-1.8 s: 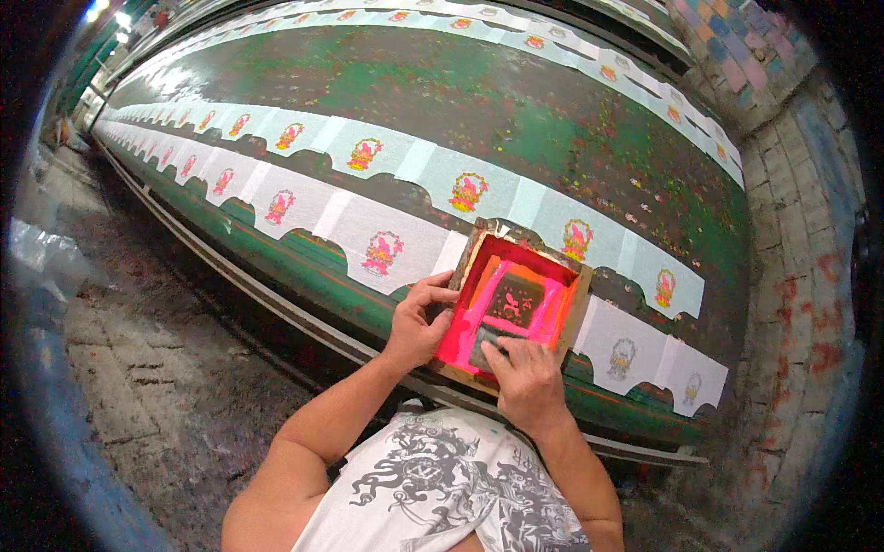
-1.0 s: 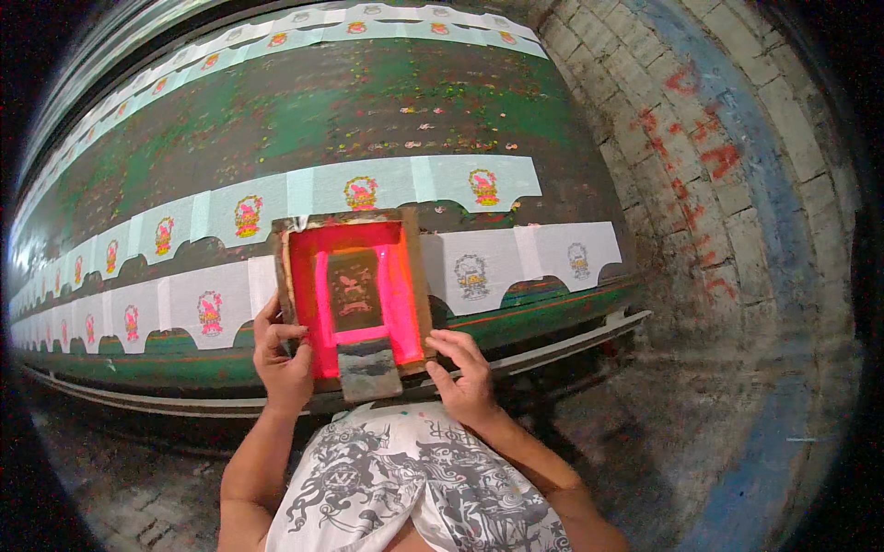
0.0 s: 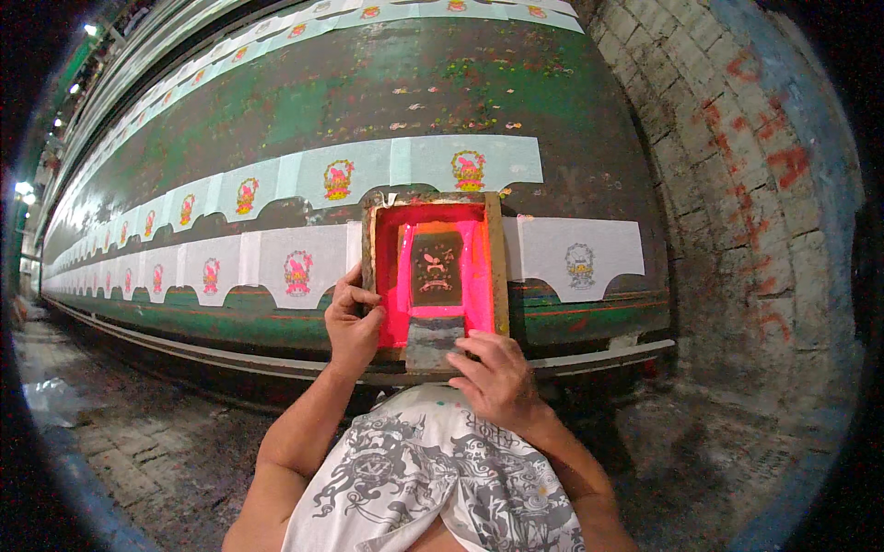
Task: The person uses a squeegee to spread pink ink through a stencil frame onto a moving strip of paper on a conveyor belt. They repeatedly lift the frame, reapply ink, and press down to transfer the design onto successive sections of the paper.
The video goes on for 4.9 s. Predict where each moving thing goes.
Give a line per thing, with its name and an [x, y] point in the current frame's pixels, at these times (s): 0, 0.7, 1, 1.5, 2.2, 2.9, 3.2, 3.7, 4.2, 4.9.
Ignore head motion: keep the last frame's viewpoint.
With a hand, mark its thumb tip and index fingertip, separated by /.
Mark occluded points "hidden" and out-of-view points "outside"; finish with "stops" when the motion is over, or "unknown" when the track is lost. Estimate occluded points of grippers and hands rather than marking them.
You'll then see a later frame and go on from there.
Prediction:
wooden screen printing frame: [435, 280] [443, 275] [442, 276] [439, 276] [435, 269] [442, 268] [443, 273] [473, 268] [572, 273] [571, 274]
small grey squeegee: [435, 345] [443, 317] [436, 240] [431, 285] [436, 242] [437, 310] [437, 337] [475, 340] [575, 333] [584, 326]
left hand: [380, 308]/[377, 303] [395, 307]/[393, 304] [391, 306]/[390, 302] [382, 307]/[381, 304] [378, 296]/[375, 294] [387, 303]/[387, 303] [388, 302]/[389, 299] [417, 301]/[414, 304] [517, 302]/[520, 296] [526, 308]/[525, 304]
right hand: [458, 382]/[452, 357] [472, 322]/[450, 303] [464, 248]/[441, 230] [441, 304]/[427, 287] [454, 247]/[428, 234] [451, 324]/[428, 307] [449, 356]/[429, 336] [529, 346]/[535, 321] [615, 342]/[622, 321] [597, 349]/[588, 334]

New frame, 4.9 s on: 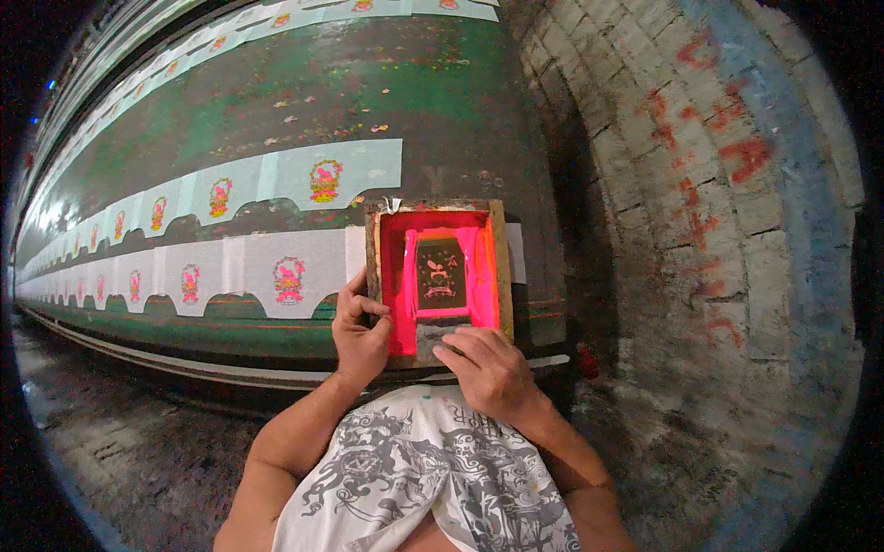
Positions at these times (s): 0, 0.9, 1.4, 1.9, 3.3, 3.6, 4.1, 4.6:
wooden screen printing frame: [439, 283] [438, 281] [434, 279] [441, 281] [596, 269] [626, 265] [629, 223] [608, 126]
small grey squeegee: [441, 341] [432, 240] [447, 341] [437, 266] [601, 334] [633, 324] [640, 279] [629, 172]
left hand: [388, 318]/[384, 315] [375, 302]/[375, 295] [370, 304]/[367, 301] [374, 310]/[377, 307] [562, 304]/[563, 298] [605, 296]/[604, 292] [610, 251]/[607, 252] [597, 144]/[594, 145]
right hand: [459, 367]/[443, 351] [446, 248]/[427, 232] [461, 357]/[440, 344] [458, 278]/[435, 263] [637, 295]/[621, 290] [660, 284]/[644, 280] [663, 238]/[646, 231] [640, 138]/[623, 134]

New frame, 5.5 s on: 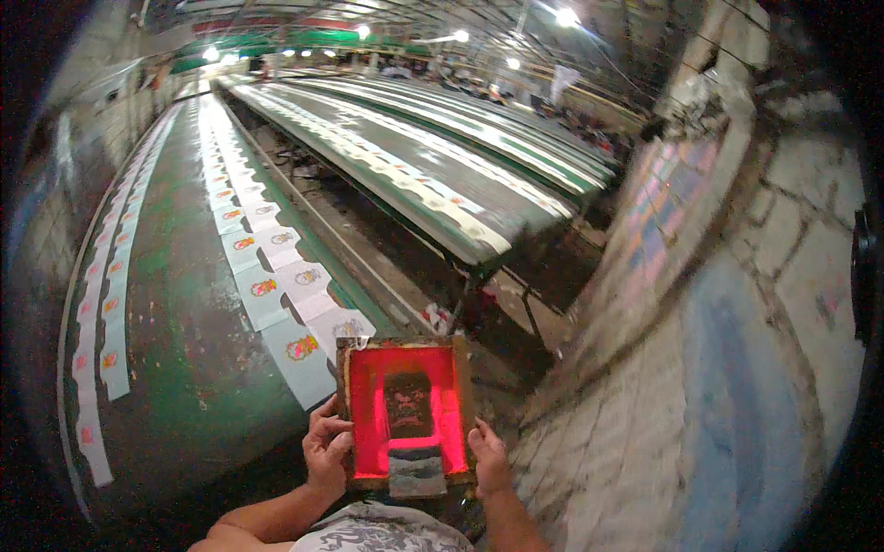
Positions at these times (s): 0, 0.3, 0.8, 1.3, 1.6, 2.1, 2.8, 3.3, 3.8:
wooden screen printing frame: [406, 413] [448, 340] [489, 281] [436, 289] [400, 331] [413, 415] [346, 345] stops
small grey squeegee: [416, 472] [461, 391] [509, 314] [475, 308] [450, 334] [457, 382] [379, 321] [378, 325] [382, 314]
left hand: [346, 436]/[350, 432] [404, 364]/[405, 359] [470, 298]/[467, 295] [439, 325]/[435, 323] [421, 376]/[399, 379] [467, 443]/[457, 456] [385, 368]/[376, 367] [383, 373]/[379, 376] [383, 372]/[382, 373]
right hand: [470, 426]/[469, 417] [501, 349]/[498, 346] [527, 287]/[514, 289] [465, 269]/[446, 274] [423, 291]/[400, 300] [418, 348]/[392, 367] [352, 303]/[335, 309] [352, 297]/[338, 303] [388, 301]/[380, 309]

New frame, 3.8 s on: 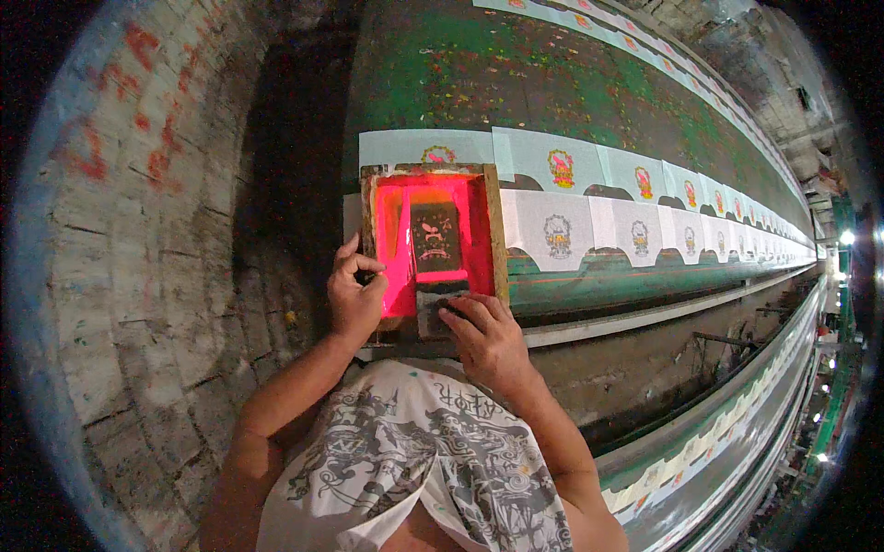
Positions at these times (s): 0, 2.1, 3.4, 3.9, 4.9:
wooden screen printing frame: [434, 251] [432, 246] [435, 248] [492, 239] [530, 245]
small grey squeegee: [441, 312] [433, 242] [436, 313] [498, 311] [558, 303]
left hand: [379, 274]/[376, 269] [375, 268]/[368, 246] [383, 277]/[379, 247] [431, 274]/[438, 256] [484, 271]/[485, 256]
right hand: [460, 337]/[446, 309] [450, 256]/[425, 229] [450, 344]/[426, 310] [545, 320]/[550, 293] [570, 333]/[563, 307]

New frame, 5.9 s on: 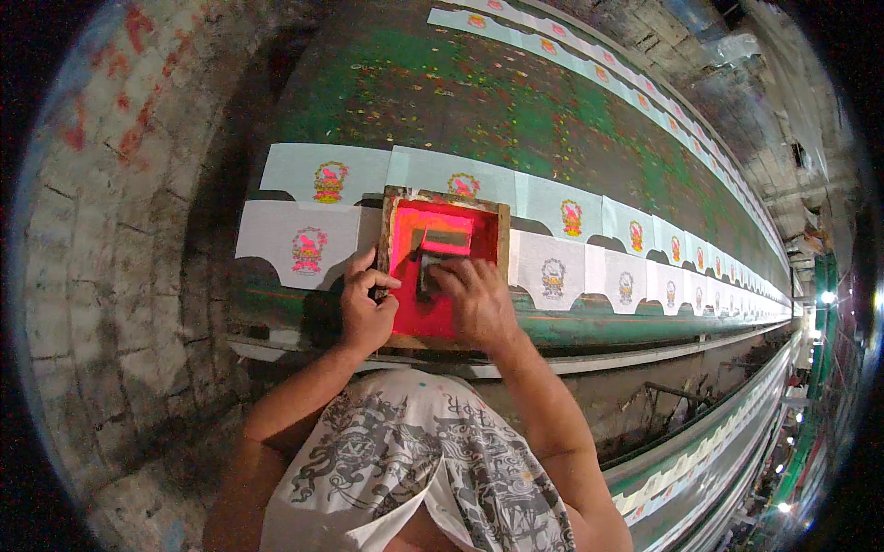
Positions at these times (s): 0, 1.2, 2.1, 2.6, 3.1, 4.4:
wooden screen printing frame: [442, 268] [441, 273] [542, 284] [529, 284] [537, 283] [548, 283]
small grey squeegee: [441, 272] [433, 335] [537, 340] [546, 341] [553, 328] [554, 291]
left hand: [386, 296]/[391, 286] [383, 292]/[390, 282] [487, 300]/[492, 291] [483, 303]/[487, 294] [489, 306]/[494, 300] [501, 298]/[508, 275]
right hand: [455, 296]/[437, 269] [438, 360]/[424, 330] [578, 352]/[586, 331] [557, 368]/[560, 345] [567, 342]/[552, 322] [563, 304]/[550, 279]

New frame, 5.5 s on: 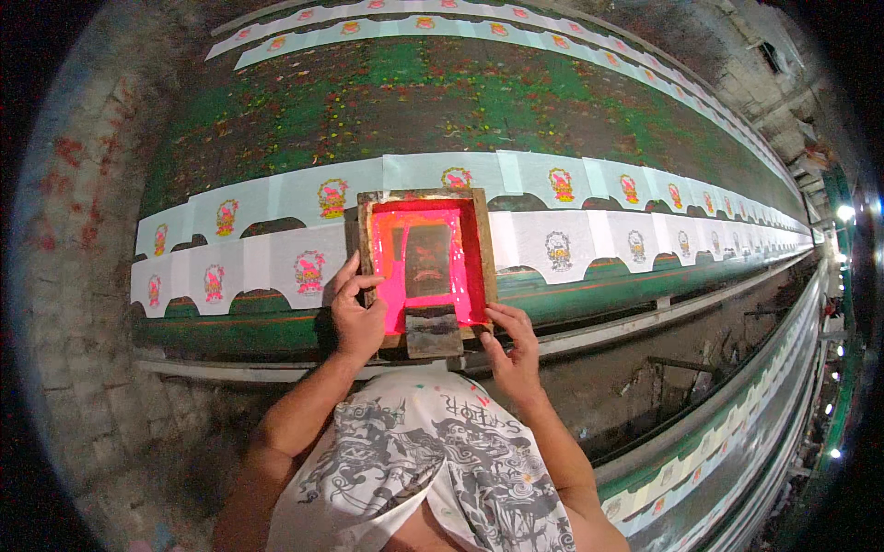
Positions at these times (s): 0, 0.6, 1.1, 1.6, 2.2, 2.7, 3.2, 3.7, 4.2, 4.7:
wooden screen printing frame: [427, 268] [430, 269] [439, 265] [443, 260] [441, 264] [442, 266] [439, 267] [540, 256] [552, 257] [540, 261]
small grey squeegee: [434, 333] [447, 329] [439, 286] [440, 290] [437, 229] [441, 304] [450, 328] [560, 311] [573, 309] [573, 303]
left hand: [374, 298]/[377, 282] [380, 299]/[380, 286] [390, 299]/[390, 286] [398, 292]/[396, 274] [385, 265]/[390, 243] [390, 269]/[390, 246] [391, 268]/[391, 252] [487, 261]/[494, 244] [494, 261]/[495, 248] [495, 266]/[499, 252]
right hand: [482, 337]/[487, 312] [472, 353]/[471, 329] [461, 296]/[439, 278] [459, 308]/[437, 286] [462, 245]/[440, 222] [454, 326]/[433, 301] [478, 341]/[480, 313] [585, 317]/[592, 295] [595, 325]/[599, 305] [577, 322]/[566, 300]

